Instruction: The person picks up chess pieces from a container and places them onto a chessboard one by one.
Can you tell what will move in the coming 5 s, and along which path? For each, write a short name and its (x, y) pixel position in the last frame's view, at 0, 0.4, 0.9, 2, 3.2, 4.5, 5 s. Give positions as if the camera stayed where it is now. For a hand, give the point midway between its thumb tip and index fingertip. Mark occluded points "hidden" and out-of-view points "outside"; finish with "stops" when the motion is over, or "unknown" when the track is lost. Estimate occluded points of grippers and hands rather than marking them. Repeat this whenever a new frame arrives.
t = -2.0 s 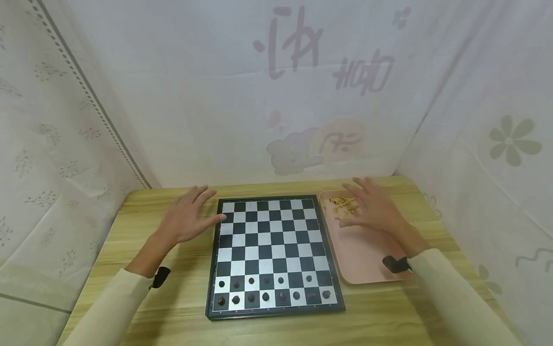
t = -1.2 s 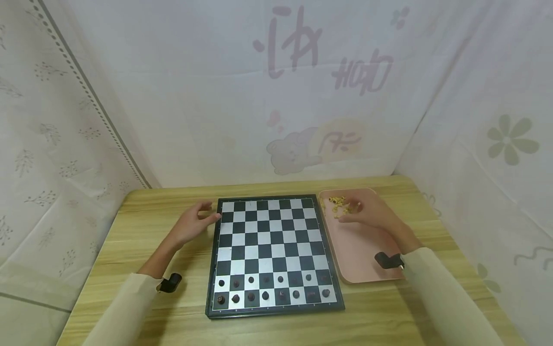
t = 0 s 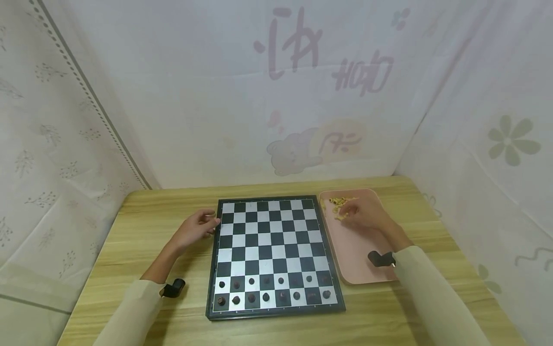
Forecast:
yellow chess piece: hidden hidden hidden (341, 211) (338, 205) (302, 194) (288, 194)
right hand: (353, 219) (352, 220) (353, 220) (353, 215) (349, 206) (310, 196) (297, 196)

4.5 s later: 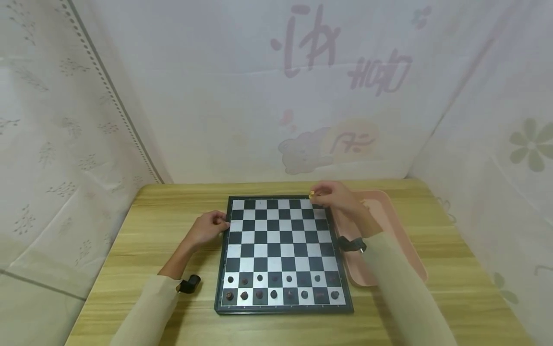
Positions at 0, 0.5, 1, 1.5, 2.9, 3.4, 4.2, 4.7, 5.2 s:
yellow chess piece: (312, 194) (298, 193) (285, 193) (271, 195) (242, 197) (239, 199) stops
right hand: (320, 196) (307, 195) (293, 196) (280, 198) (251, 202) stops

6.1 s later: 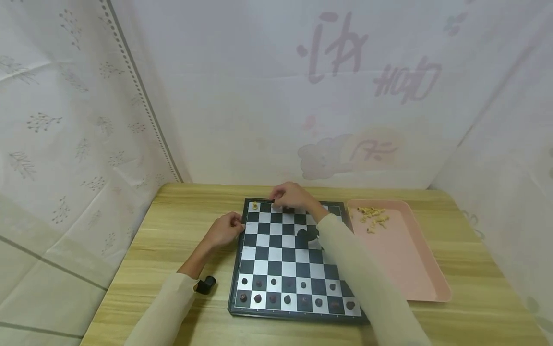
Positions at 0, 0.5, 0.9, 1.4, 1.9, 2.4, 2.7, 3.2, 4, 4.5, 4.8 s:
right hand: (281, 203) (302, 198) (329, 197) (363, 204) (369, 208) (362, 210) (365, 215) (362, 216) (363, 212) stops

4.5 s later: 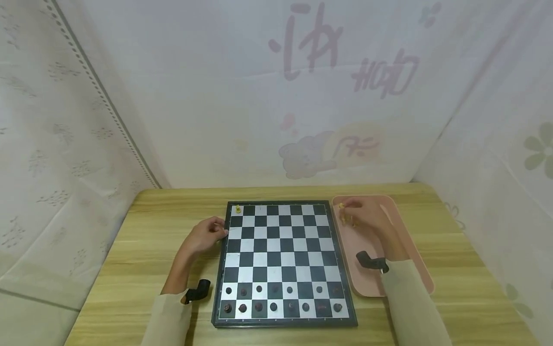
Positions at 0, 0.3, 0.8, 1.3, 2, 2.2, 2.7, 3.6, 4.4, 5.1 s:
yellow chess piece: (341, 206) (342, 208) (346, 204) (347, 202) (328, 186) (307, 187) (274, 193) (249, 203) stops
right hand: (351, 210) (352, 209) (358, 206) (358, 202) (336, 190) (316, 191) (281, 197) (259, 207) (265, 209) (306, 200)

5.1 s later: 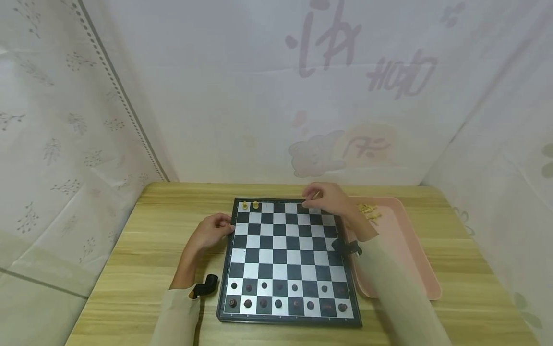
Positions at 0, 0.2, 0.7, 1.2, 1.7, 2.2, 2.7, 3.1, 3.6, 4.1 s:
right hand: (313, 200) (326, 200) (354, 201) (369, 206) (367, 213) stops

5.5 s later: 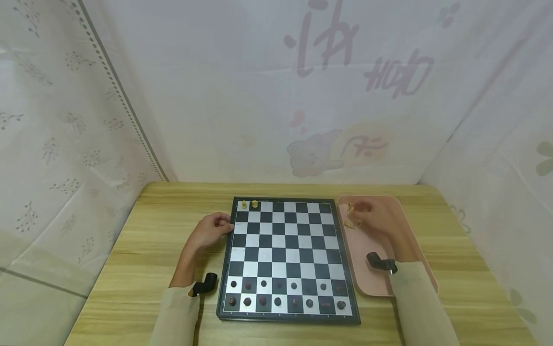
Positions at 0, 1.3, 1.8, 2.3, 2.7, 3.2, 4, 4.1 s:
yellow chess piece: (351, 210) (311, 190) (293, 192) (276, 199) (269, 202) stops
right hand: (363, 210) (321, 194) (302, 196) (285, 201) (277, 206) (277, 206) (296, 203) (302, 201)

